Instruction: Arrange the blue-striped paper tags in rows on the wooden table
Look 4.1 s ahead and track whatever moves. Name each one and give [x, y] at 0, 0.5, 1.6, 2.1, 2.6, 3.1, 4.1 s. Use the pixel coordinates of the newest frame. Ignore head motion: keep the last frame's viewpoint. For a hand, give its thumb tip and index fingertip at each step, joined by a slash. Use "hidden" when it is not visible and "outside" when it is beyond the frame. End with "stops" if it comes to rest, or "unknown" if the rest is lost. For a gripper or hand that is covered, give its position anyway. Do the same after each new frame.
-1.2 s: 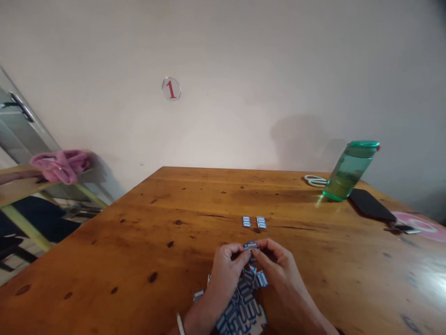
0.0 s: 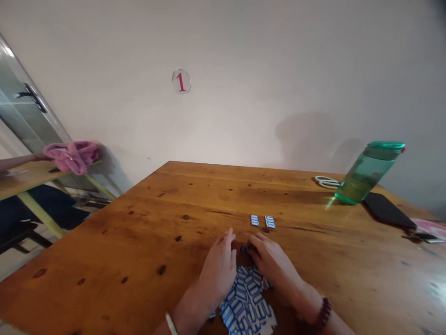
small stack of blue-striped paper tags: [245, 248] [246, 246] [247, 245] [248, 246] [245, 241] [245, 246] [283, 221]
left hand: [232, 251]/[234, 231] [240, 269]/[236, 239] [245, 278]/[237, 243] [241, 262]/[234, 232] [245, 246]/[244, 245] [243, 244]/[243, 249] [235, 237]/[237, 241]
right hand: [253, 248]/[247, 253] [253, 247]/[248, 251] [251, 246]/[248, 253] [252, 247]/[249, 252] [242, 243]/[248, 250] [248, 246]/[250, 252] [287, 217]/[290, 214]

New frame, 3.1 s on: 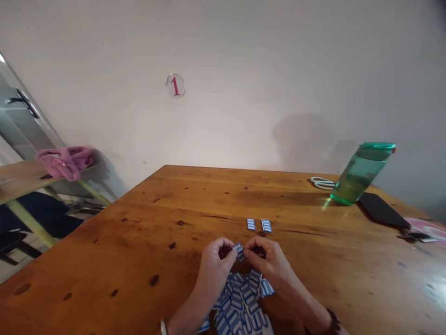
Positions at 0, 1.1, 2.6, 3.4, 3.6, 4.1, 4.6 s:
small stack of blue-striped paper tags: [239, 252] [279, 224] stops
small stack of blue-striped paper tags: hidden hidden hidden [217, 288] [217, 289] [223, 249] [232, 248]
left hand: [238, 249]/[238, 255] [230, 243]/[232, 247] [224, 258]/[230, 263] [214, 296]/[221, 282] [214, 297]/[221, 284] [229, 250]/[231, 256] [232, 248]/[233, 250]
right hand: [243, 251]/[246, 257] [283, 219]/[286, 216] [264, 252]/[261, 255] [259, 283]/[255, 276] [261, 286]/[257, 281] [258, 279]/[259, 282] [255, 262]/[251, 253]

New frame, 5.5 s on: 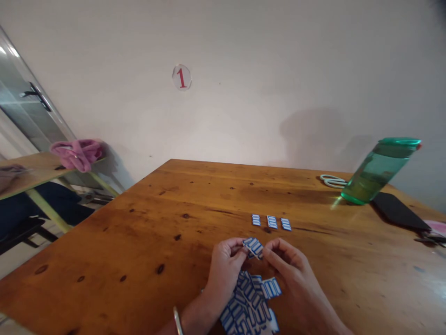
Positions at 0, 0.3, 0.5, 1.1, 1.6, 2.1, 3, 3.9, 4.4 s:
small stack of blue-striped paper tags: [252, 247] [253, 246] [253, 246] [247, 241] [208, 217] [218, 223] [254, 253] [256, 255] [247, 248]
blue-striped paper tag: hidden hidden hidden hidden [205, 306] [222, 296] [254, 260] hidden hidden
left hand: [251, 248]/[257, 249] [257, 251]/[261, 251] [257, 251]/[260, 255] [249, 242]/[248, 245] [209, 218]/[204, 216] [219, 222]/[216, 223] [257, 254]/[257, 258] [256, 256]/[254, 248] [246, 247]/[245, 250]
right hand: [261, 246]/[267, 256] [260, 247]/[266, 260] [259, 247]/[264, 262] [256, 250]/[259, 261] [214, 300]/[209, 287] [228, 284]/[222, 293] [254, 250]/[264, 259] [254, 251]/[261, 257] [256, 249]/[257, 251]

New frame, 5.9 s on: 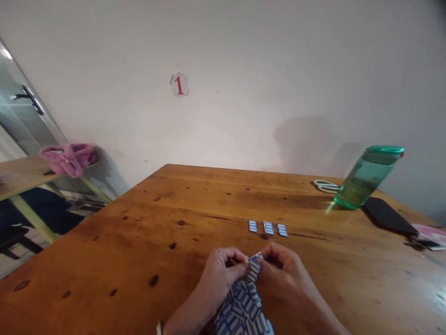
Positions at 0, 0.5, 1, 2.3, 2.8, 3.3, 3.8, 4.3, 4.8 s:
small stack of blue-striped paper tags: [252, 265] [247, 261] [253, 264] [230, 243] [231, 244] [229, 242] [228, 242] [228, 243] [234, 248]
blue-striped paper tag: hidden hidden hidden hidden hidden hidden [243, 283] [246, 289] [254, 276]
left hand: [253, 267]/[252, 273] [250, 256]/[244, 261] [256, 260]/[249, 266] [231, 241]/[224, 241] [231, 241]/[226, 242] [229, 240]/[225, 241] [230, 240]/[225, 240] [230, 240]/[226, 242] [235, 247]/[230, 249]
right hand: [252, 259]/[259, 266] [252, 266]/[255, 278] [254, 259]/[264, 270] [255, 305]/[237, 297] [263, 299]/[250, 294] [257, 290]/[260, 302] [244, 287]/[240, 273] [247, 290]/[244, 283] [252, 259]/[257, 267]

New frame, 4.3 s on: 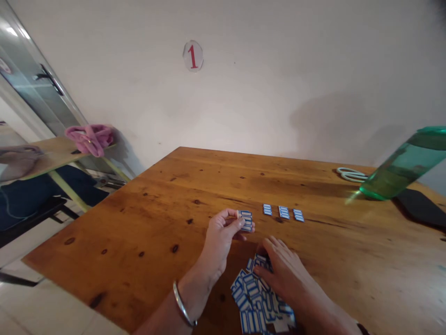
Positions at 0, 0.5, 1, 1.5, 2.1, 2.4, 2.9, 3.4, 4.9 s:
small stack of blue-striped paper tags: [245, 221] [251, 226] [266, 244] [270, 248] [266, 240] [265, 240] [265, 238] [266, 237] [268, 247]
blue-striped paper tag: [259, 263] [269, 253] [268, 249] hidden hidden hidden hidden hidden hidden
left hand: [247, 219]/[243, 220] [252, 226]/[247, 227] [271, 244]/[261, 242] [278, 250]/[264, 244] [269, 242]/[257, 240] [265, 246]/[262, 242] [257, 261]/[255, 230] [261, 268]/[257, 232] [263, 242]/[262, 245]
right hand: [260, 265]/[258, 258] [268, 238]/[272, 246] [271, 239]/[269, 238] [272, 238]/[268, 239] [263, 243]/[265, 246] [267, 238]/[268, 246] [273, 238]/[268, 242] [273, 238]/[267, 242] [269, 239]/[273, 247]

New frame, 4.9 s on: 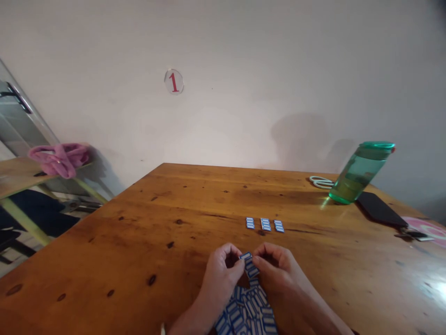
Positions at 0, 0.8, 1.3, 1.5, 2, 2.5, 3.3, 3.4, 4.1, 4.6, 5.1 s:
small stack of blue-striped paper tags: [249, 265] [248, 259] [250, 261] [250, 259] [249, 258] [249, 258] [251, 254] [250, 254] [252, 267] [256, 268] [260, 276]
left hand: [245, 260]/[244, 263] [247, 257]/[245, 263] [243, 282]/[238, 248] [245, 292]/[239, 252] [247, 297]/[241, 252] [249, 301]/[241, 252] [256, 262]/[249, 262] [254, 259]/[248, 262] [250, 262]/[247, 266] [260, 267]/[251, 266] [267, 275]/[254, 272]
right hand: [250, 256]/[255, 265] [248, 258]/[250, 265] [259, 258]/[254, 265] [258, 259]/[254, 265] [258, 258]/[253, 263] [257, 258]/[254, 264] [249, 256]/[251, 263] [248, 257]/[249, 265] [250, 259]/[254, 266] [255, 262]/[255, 270] [259, 270]/[257, 274]

